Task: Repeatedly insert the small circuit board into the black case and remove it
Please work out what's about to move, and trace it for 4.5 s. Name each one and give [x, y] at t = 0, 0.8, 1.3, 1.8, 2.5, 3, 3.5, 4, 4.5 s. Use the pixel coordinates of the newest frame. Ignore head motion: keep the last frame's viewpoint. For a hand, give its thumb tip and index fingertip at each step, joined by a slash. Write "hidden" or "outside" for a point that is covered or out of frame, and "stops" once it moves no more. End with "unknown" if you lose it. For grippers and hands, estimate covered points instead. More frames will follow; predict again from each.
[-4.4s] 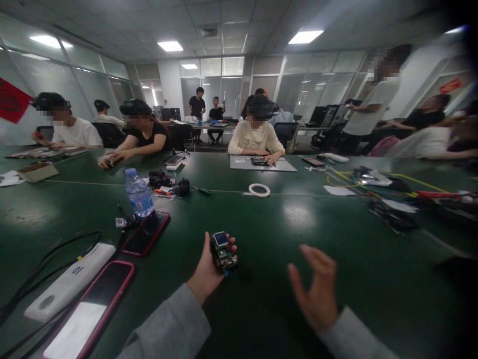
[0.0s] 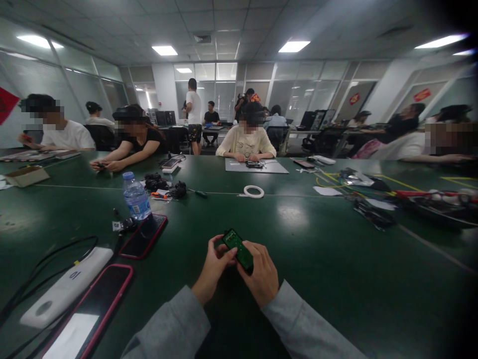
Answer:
small green circuit board with screen: [237, 248] [235, 246] [235, 245] [234, 248] [231, 250] [231, 253] [233, 244] [223, 250] [227, 251]
black plastic case: [239, 252] [235, 249] [236, 248] [235, 250] [232, 251] [233, 253] [243, 246] [224, 257] [226, 257]
left hand: [234, 249]/[224, 238] [236, 252]/[226, 227] [237, 252]/[226, 226] [230, 244]/[227, 227] [226, 242]/[222, 229] [227, 243]/[222, 229] [228, 242]/[231, 235] [210, 237]/[230, 240] [213, 236]/[234, 242]
right hand: [243, 260]/[243, 242] [243, 254]/[241, 242] [242, 251]/[240, 239] [239, 253]/[240, 240] [237, 255]/[236, 241] [237, 257]/[236, 240] [242, 254]/[249, 234] [223, 270]/[229, 246] [224, 271]/[228, 247]

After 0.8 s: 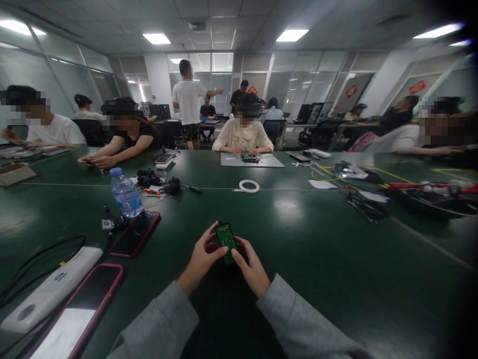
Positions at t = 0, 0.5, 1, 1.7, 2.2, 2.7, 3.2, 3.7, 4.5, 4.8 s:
small green circuit board with screen: [226, 242] [227, 242] [225, 244] [222, 247] [223, 249] [225, 240] [214, 247] [218, 248] hidden hidden
black plastic case: [227, 245] [228, 245] [226, 246] [224, 248] [225, 249] [235, 242] [215, 254] stops
left hand: [227, 248]/[218, 223] [228, 249]/[218, 222] [221, 241]/[218, 223] [217, 239]/[214, 225] [218, 240]/[214, 225] [219, 239]/[223, 231] [201, 233]/[222, 236] [204, 233]/[226, 238] [206, 234]/[225, 238] [198, 233]/[220, 235]
right hand: [234, 250]/[233, 238] [233, 247]/[233, 235] [231, 249]/[232, 235] [228, 252]/[228, 237] [229, 253]/[228, 236] [234, 250]/[241, 229] [214, 268]/[220, 242] [215, 269]/[219, 244] [218, 265]/[226, 243] [217, 263]/[227, 239]

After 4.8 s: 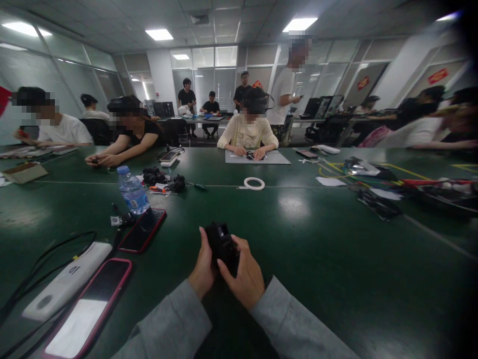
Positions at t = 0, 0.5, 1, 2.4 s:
black plastic case: [223, 248] [240, 232] [242, 237] [238, 233]
left hand: [204, 231]/[226, 232] [199, 228]/[215, 225] [199, 226]/[213, 221] [200, 225]/[217, 221]
right hand: [223, 260]/[234, 236] [243, 247]/[251, 230] [245, 242]/[248, 230] [244, 240]/[244, 227]

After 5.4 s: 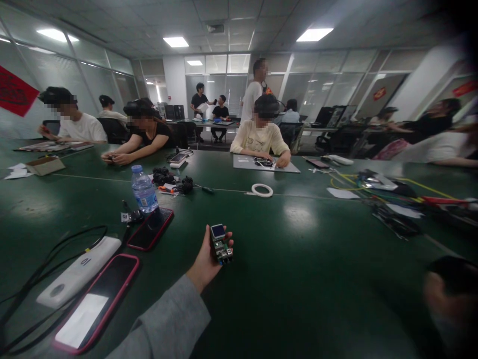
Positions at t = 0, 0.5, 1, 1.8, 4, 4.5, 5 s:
small green circuit board with screen: [221, 244] [225, 244] [232, 241] [253, 240] hidden hidden [344, 242]
black plastic case: hidden outside outside outside hidden hidden [341, 247]
left hand: [211, 227]/[225, 228] [213, 230]/[230, 234] [211, 226]/[229, 226] [219, 233]/[237, 229] [220, 231]/[230, 226] [220, 232]/[231, 227] [223, 234]/[233, 229]

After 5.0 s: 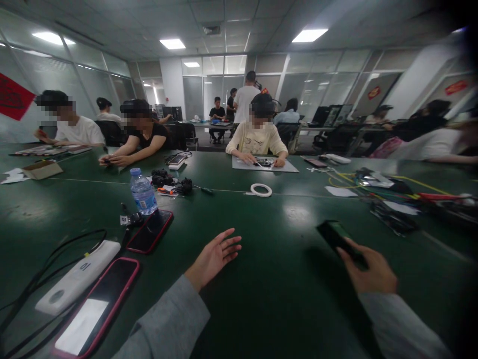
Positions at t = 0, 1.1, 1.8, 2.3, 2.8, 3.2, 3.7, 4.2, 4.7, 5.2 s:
small green circuit board with screen: [344, 240] [234, 244] [234, 244] [234, 244] [234, 244] [234, 244] [232, 242] [231, 242] [224, 249] [220, 249]
black plastic case: [341, 245] [238, 246] [237, 246] [238, 247] [237, 247] [237, 247] [237, 243] [241, 244] [224, 257] [229, 256]
left hand: [224, 235]/[233, 230] [237, 248]/[229, 231] [236, 248]/[228, 229] [236, 249]/[227, 229] [236, 248]/[228, 228] [237, 248]/[228, 229] [235, 246]/[225, 226] [234, 242]/[226, 227] [209, 232]/[231, 241] [209, 233]/[232, 239]
right hand: [325, 251]/[330, 239] [241, 259]/[244, 245] [241, 260]/[244, 245] [241, 260]/[243, 245] [241, 261]/[242, 246] [241, 261]/[241, 246] [246, 254]/[250, 239] [245, 253]/[248, 239] [222, 281]/[226, 254] [230, 270]/[238, 245]

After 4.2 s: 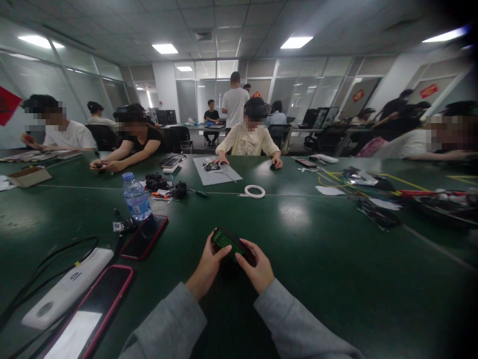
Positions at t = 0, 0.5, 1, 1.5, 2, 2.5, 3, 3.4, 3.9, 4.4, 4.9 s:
small green circuit board with screen: [225, 245] [217, 253] [214, 253] [211, 253] [210, 254] [218, 262] [218, 262] [221, 262] [217, 256] [213, 253] [211, 253]
black plastic case: [234, 246] [218, 261] [222, 260] [249, 242] [243, 247] [239, 246] [239, 246] [239, 246] [239, 246] [243, 245] [244, 245]
left hand: [227, 245]/[220, 230] [203, 236]/[225, 244] [203, 237]/[226, 242] [203, 232]/[220, 230] [202, 231]/[218, 229] [207, 234]/[225, 237] [209, 235]/[224, 238] [216, 238]/[226, 238] [208, 235]/[221, 234] [201, 232]/[216, 232] [202, 232]/[215, 231]
right hand: [238, 256]/[241, 241] [216, 284]/[219, 258] [224, 273]/[231, 247] [250, 251]/[254, 232] [240, 256]/[248, 239] [227, 260]/[223, 245] [221, 256]/[214, 244] [224, 255]/[218, 243] [233, 249]/[231, 240] [240, 258]/[250, 242] [245, 257]/[253, 235]

